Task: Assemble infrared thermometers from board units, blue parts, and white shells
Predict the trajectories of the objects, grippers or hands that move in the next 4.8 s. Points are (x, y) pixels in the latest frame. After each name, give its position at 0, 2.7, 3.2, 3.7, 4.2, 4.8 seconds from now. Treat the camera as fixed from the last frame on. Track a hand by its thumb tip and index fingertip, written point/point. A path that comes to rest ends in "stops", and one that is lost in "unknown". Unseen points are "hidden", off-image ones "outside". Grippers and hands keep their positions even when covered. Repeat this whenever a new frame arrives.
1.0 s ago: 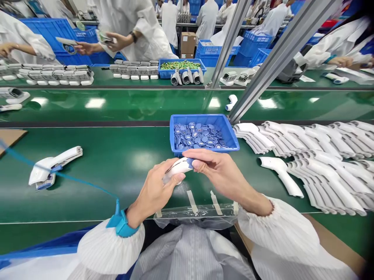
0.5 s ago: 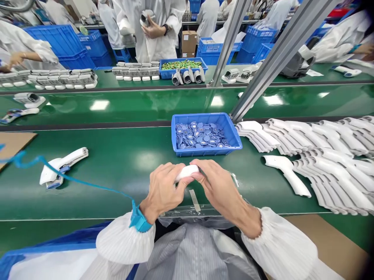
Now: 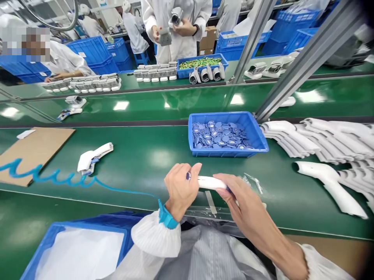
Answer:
assembled white infrared thermometer: (207, 183) (187, 102) stops
thermometer body with circuit board: (70, 114) (70, 114) (94, 103) (120, 104) (201, 178) (220, 194)
left hand: (197, 165)/(192, 180) (87, 150)/(83, 153) (103, 116)/(97, 114) (122, 118)/(116, 123) (198, 183)/(197, 173) (208, 186)/(207, 187)

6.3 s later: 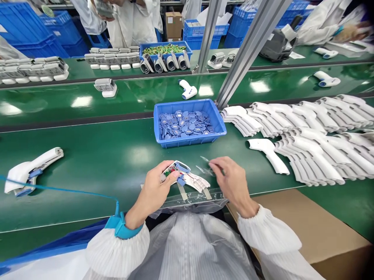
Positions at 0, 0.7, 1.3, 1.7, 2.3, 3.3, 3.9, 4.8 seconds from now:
thermometer body with circuit board: (186, 176) (185, 171) (183, 172) (185, 180) (187, 173) (182, 167) (168, 185) (160, 191)
white thermometer half shell: (269, 152) (269, 152) (269, 152) (269, 152) (264, 147) (185, 179) (169, 191) (166, 196)
left hand: (179, 170)/(182, 167) (176, 167)/(179, 165) (175, 172)/(181, 170) (185, 175)/(182, 177) (183, 169)/(187, 166) (176, 185)/(175, 166) (176, 195)/(170, 184) (161, 199)/(159, 177)
right hand: (215, 163)/(210, 164) (188, 178)/(187, 187) (188, 177)/(186, 186) (218, 172)/(212, 168) (258, 158)/(267, 153) (184, 185)/(186, 189) (178, 198)/(180, 201) (164, 209)/(174, 210)

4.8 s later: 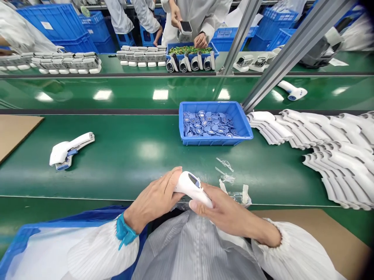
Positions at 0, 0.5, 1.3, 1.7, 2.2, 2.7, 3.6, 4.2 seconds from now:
thermometer body with circuit board: (195, 182) (192, 181) (180, 173) (180, 175) (183, 179) (186, 175) (191, 169) (172, 161)
white thermometer half shell: (190, 189) (188, 191) (173, 182) (177, 180) (180, 184) (183, 179) (189, 170) (173, 162)
left hand: (183, 192)/(184, 171) (180, 195)/(180, 172) (184, 184)/(184, 184) (183, 181)/(184, 175) (190, 184)/(189, 181) (192, 179)/(192, 175) (195, 172)/(190, 169) (171, 164)/(167, 162)
right hand: (190, 201)/(197, 204) (196, 199)/(186, 196) (170, 155)/(182, 175) (177, 150)/(185, 172) (175, 152)/(186, 173) (180, 150)/(188, 169) (189, 140)/(189, 160) (194, 120)/(193, 116)

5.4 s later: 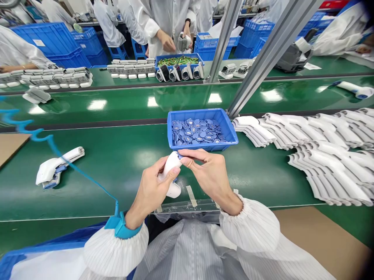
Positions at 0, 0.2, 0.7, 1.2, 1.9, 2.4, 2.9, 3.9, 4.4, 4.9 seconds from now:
thermometer body with circuit board: (172, 173) (173, 173) (181, 174) (172, 183) (147, 174) (212, 109) stops
white thermometer half shell: (171, 173) (172, 173) (181, 176) (172, 182) (146, 175) (214, 109) stops
thermometer body with circuit board: (57, 174) (57, 174) (57, 174) (57, 174) (57, 174) (57, 174) (57, 174) (135, 164) (159, 180) (178, 180)
white thermometer half shell: (56, 163) (56, 163) (56, 163) (56, 163) (56, 163) (56, 163) (58, 163) (84, 164) (79, 168) (98, 160)
small blue oval cap: (179, 156) (182, 157) (198, 172) (194, 198) (161, 166) hidden hidden hidden hidden hidden
left hand: (179, 168)/(178, 160) (179, 168)/(180, 159) (179, 169)/(177, 170) (165, 171)/(164, 178) (136, 158)/(128, 169) (134, 126)/(130, 129) (63, 164)/(48, 174) (78, 171)/(71, 165) (115, 167)/(114, 161) (96, 168)/(89, 163)
right hand: (181, 157)/(179, 152) (183, 159)/(180, 152) (192, 172)/(187, 167) (181, 180)/(176, 191) (205, 182)/(208, 166) (211, 162)/(208, 156) (208, 171)/(213, 152) (134, 172)/(138, 169) (156, 180)/(156, 197) (182, 184)/(181, 198)

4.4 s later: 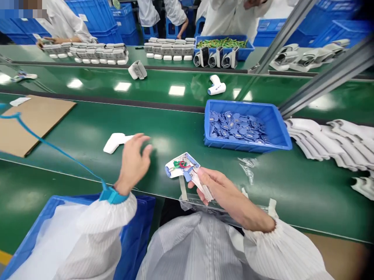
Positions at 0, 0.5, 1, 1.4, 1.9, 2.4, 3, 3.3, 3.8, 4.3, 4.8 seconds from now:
thermometer body with circuit board: (187, 169) (208, 174) (213, 174) (210, 174) (210, 177) (201, 179) (201, 187) (204, 187) (201, 196) (199, 209) (201, 215)
white thermometer half shell: (119, 140) (131, 136) (171, 143) (231, 189) (228, 190) (219, 194) (211, 197) (212, 195) (216, 206) (214, 218) (220, 223)
left hand: (148, 147)/(147, 140) (129, 144)/(122, 138) (161, 149)/(157, 136) (202, 182)/(212, 169) (203, 184)/(211, 171) (199, 185)/(203, 172) (211, 200)/(203, 177) (210, 202)/(202, 182) (214, 213)/(208, 188) (228, 227)/(220, 204) (232, 232)/(217, 206)
right hand: (196, 169)/(190, 185) (225, 179)/(219, 193) (239, 180)/(227, 196) (232, 193)/(217, 195) (224, 199)/(223, 208) (214, 208)/(207, 192) (214, 209)/(204, 188) (217, 200)/(206, 183) (216, 212)/(213, 190) (222, 213)/(213, 202) (227, 218)/(221, 205)

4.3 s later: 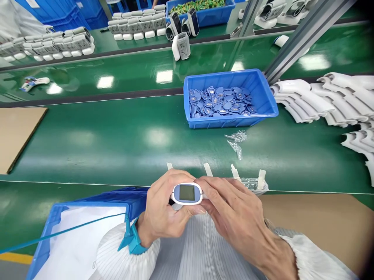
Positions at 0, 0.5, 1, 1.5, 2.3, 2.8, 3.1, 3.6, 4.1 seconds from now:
thermometer body with circuit board: (188, 193) (190, 198) (191, 201) (201, 185) (193, 163) (193, 191) (200, 195) (202, 183) (202, 193)
white thermometer half shell: (187, 203) (195, 207) (197, 208) (203, 194) (194, 169) (196, 209) (203, 212) (204, 206) (202, 215)
left hand: (208, 208)/(198, 186) (213, 211)/(196, 190) (208, 205)/(197, 196) (213, 204)/(198, 184) (198, 174)/(194, 166) (189, 209)/(187, 192) (195, 217)/(195, 196) (194, 198)/(188, 169) (186, 196)/(190, 175)
right hand: (205, 195)/(195, 185) (211, 198)/(205, 186) (215, 207)/(207, 192) (226, 195)/(223, 183) (192, 138)/(199, 166) (221, 227)/(195, 212) (217, 225)/(195, 206) (219, 204)/(197, 185) (202, 203)/(197, 208)

